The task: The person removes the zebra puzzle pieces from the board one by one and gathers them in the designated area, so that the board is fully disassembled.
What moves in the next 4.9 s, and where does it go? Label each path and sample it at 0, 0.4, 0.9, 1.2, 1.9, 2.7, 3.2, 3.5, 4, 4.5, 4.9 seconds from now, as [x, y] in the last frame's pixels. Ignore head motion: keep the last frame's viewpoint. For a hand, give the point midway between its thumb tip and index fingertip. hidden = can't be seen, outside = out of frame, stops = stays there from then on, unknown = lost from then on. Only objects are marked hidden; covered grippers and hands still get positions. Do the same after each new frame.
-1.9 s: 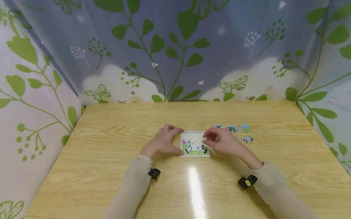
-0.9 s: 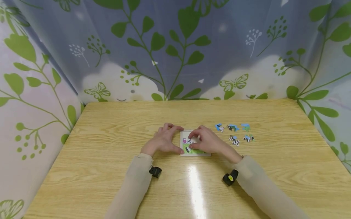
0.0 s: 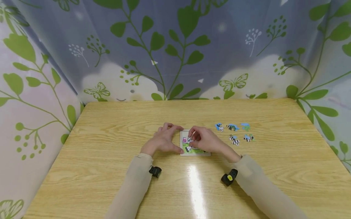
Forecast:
puzzle piece with pink zebra muzzle: [186, 140] [187, 139] [198, 136] [208, 137] [222, 139] hidden hidden hidden hidden hidden hidden
right hand: [189, 140] [190, 137] [201, 135] [209, 136] [222, 137] [215, 137] [203, 145] stops

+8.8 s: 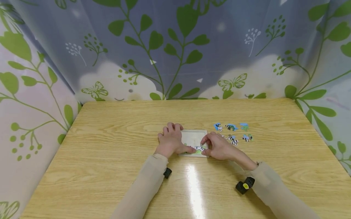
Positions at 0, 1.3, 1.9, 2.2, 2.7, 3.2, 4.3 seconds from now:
corner puzzle piece with striped hind leg: [202, 148] [202, 147] [236, 145] [250, 149] stops
left hand: [188, 138] [188, 138] [187, 137] [188, 147] stops
right hand: [201, 146] [204, 143] [235, 140] [248, 143] [250, 142] [248, 142] [202, 146]

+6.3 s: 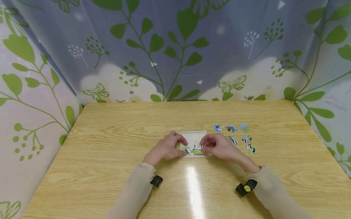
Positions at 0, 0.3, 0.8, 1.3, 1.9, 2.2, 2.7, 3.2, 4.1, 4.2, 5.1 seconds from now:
edge puzzle piece with zebra belly and grass: [197, 150] [206, 150] [225, 151] [237, 151] [237, 151] [237, 151] [237, 151] [237, 151] [237, 151] [237, 151] hidden
green corner puzzle piece with front hoof: [186, 150] [186, 150] [186, 150] [186, 150] [186, 150] [186, 150] [186, 150] [186, 150] [187, 150] [187, 150] [202, 148]
right hand: [201, 146] [209, 147] [226, 148] [236, 148] [225, 147] [210, 146] [194, 147] [189, 148] [187, 148] [187, 147] [203, 143]

